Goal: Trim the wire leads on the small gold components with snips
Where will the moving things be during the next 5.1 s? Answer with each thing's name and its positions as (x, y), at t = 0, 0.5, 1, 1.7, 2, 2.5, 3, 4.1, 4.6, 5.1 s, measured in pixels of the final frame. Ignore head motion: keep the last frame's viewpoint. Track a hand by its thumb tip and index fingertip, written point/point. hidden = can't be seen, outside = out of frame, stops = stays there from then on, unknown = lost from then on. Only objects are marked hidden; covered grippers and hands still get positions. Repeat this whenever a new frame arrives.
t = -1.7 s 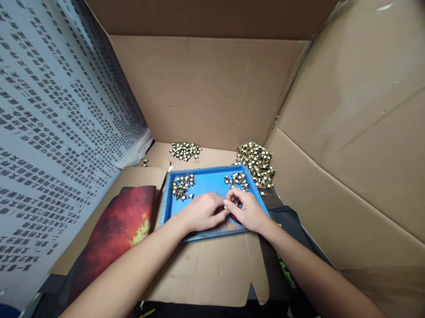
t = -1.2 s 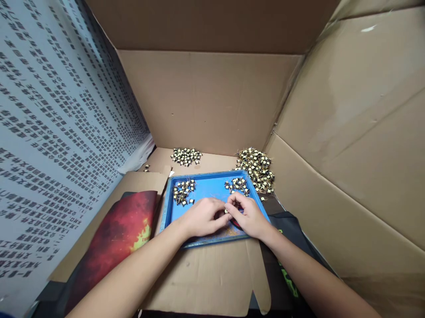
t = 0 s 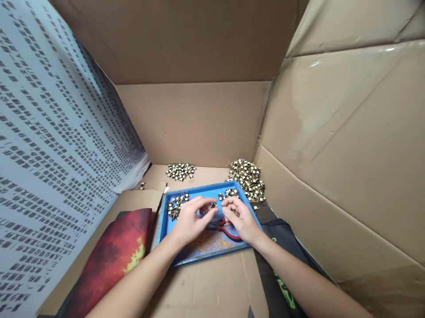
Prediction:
small gold component: (214, 205) (217, 207) (220, 211) (221, 212) (221, 212) (223, 216) (223, 214) (222, 214) (204, 195) (215, 204)
left hand: (217, 209)/(218, 203) (214, 210)/(219, 206) (217, 216)/(221, 214) (219, 216)/(221, 210) (218, 215)/(220, 210) (220, 218)/(222, 214) (223, 220)/(225, 212) (224, 219)/(224, 213) (207, 196)/(207, 192) (216, 209)/(217, 200)
right hand: (223, 209)/(223, 209) (223, 208)/(221, 203) (223, 215)/(222, 210) (220, 220)/(221, 211) (220, 219)/(221, 211) (226, 214)/(224, 213) (224, 211)/(226, 212) (225, 210)/(226, 212) (231, 214)/(229, 214) (234, 223)/(232, 227)

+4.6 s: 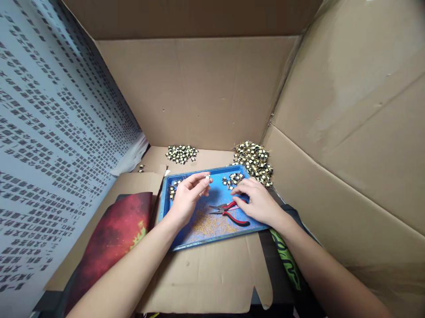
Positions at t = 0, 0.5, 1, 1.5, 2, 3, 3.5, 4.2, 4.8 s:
small gold component: (208, 178) (220, 189) (219, 189) (223, 194) (225, 196) stops
small metal snips: hidden hidden (242, 192) (232, 192) hidden hidden hidden (234, 192) (240, 192)
left hand: (211, 181)/(211, 175) (222, 195)/(221, 185) (222, 195)/(221, 186) (227, 199)/(224, 191) (230, 203)/(225, 197) (229, 202)/(224, 198) (229, 203)/(225, 199) (230, 202)/(226, 196) (230, 201)/(232, 195)
right hand: (236, 198)/(233, 199) (237, 208)/(236, 212) (244, 200)/(250, 202) (229, 197)/(228, 196) (230, 198)/(227, 200) (229, 199)/(226, 201) (229, 200)/(227, 204) (231, 196)/(231, 201) (228, 194)/(231, 198)

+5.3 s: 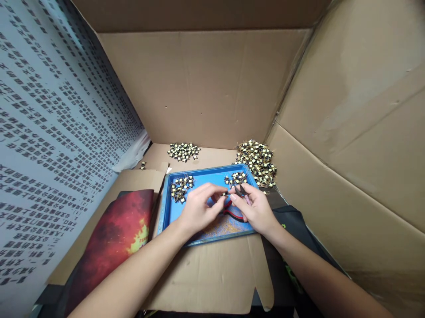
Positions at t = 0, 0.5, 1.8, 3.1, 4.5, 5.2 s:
small metal snips: (242, 193) (240, 199) (230, 191) (230, 191) stops
left hand: (225, 197)/(229, 193) (225, 199)/(227, 201) (219, 194)/(224, 190) (222, 190)/(226, 190) stops
right hand: (230, 195)/(230, 195) (229, 199)/(232, 208) (233, 196)/(226, 198) (233, 198)/(228, 189) (234, 199)/(227, 194) (233, 199)/(228, 194)

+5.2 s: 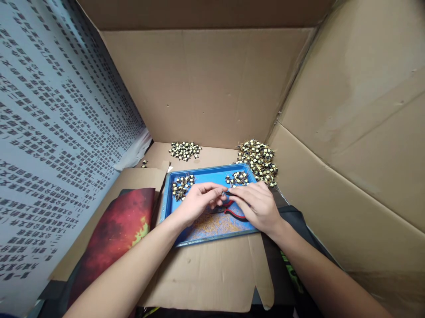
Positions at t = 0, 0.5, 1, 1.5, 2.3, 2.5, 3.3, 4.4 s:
small gold component: (223, 193) (216, 188) (210, 184) (212, 187) hidden hidden (218, 152) (218, 152)
small metal snips: (231, 193) (245, 191) (248, 189) (255, 187) (272, 179) (272, 178) (237, 203) hidden
left hand: (225, 190)/(228, 191) (211, 178)/(212, 170) (203, 176)/(204, 168) (208, 187)/(212, 189) (199, 186)/(206, 189) (200, 187)/(206, 189) (188, 195)/(193, 192) (221, 200)/(222, 195)
right hand: (234, 198)/(229, 193) (234, 192)/(234, 184) (233, 191)/(234, 184) (236, 187)/(238, 180) (245, 178)/(246, 174) (245, 178)/(246, 174) (219, 214)/(221, 201) (223, 201)/(224, 203)

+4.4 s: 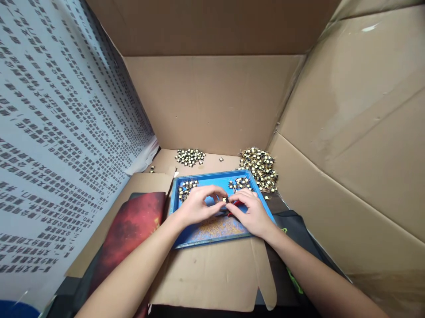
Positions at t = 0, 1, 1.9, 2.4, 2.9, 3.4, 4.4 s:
small gold component: (224, 201) (231, 197) (229, 205) (229, 205) (228, 207) stops
left hand: (225, 202)/(227, 198) (227, 197)/(228, 215) (231, 206)/(230, 215) (231, 207)/(229, 217) (231, 209)/(228, 218) (232, 209)/(229, 216) (234, 212)/(226, 220)
right hand: (227, 204)/(228, 206) (238, 208)/(230, 203) (232, 204)/(230, 205) (231, 206)/(228, 203) (231, 207)/(231, 210) (232, 209)/(236, 211) (230, 207)/(236, 211)

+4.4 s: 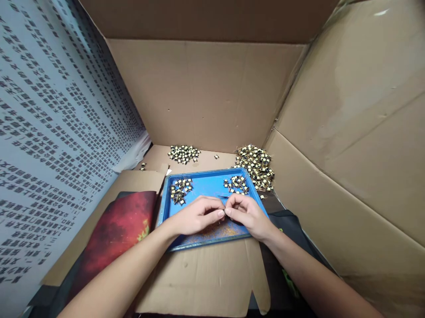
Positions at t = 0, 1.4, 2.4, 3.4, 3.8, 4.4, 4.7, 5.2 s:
small gold component: (224, 211) (211, 187) (214, 190) (216, 194) (216, 193) (214, 194) (216, 191) (217, 192)
red-handled pliers: hidden (231, 208) (236, 196) (232, 202) (232, 202) (244, 191) (231, 202) (233, 201)
left hand: (228, 213)/(220, 222) (212, 188)/(213, 195) (216, 193)/(217, 199) (219, 197)/(221, 202) (218, 196)/(221, 202) (215, 194)/(214, 203) (217, 194)/(218, 200) (219, 195)/(220, 202)
right hand: (224, 209)/(230, 213) (231, 212)/(231, 208) (230, 198)/(223, 182) (225, 205)/(217, 194) (226, 205)/(217, 195) (234, 193)/(227, 186) (225, 205)/(216, 194) (227, 204)/(217, 194)

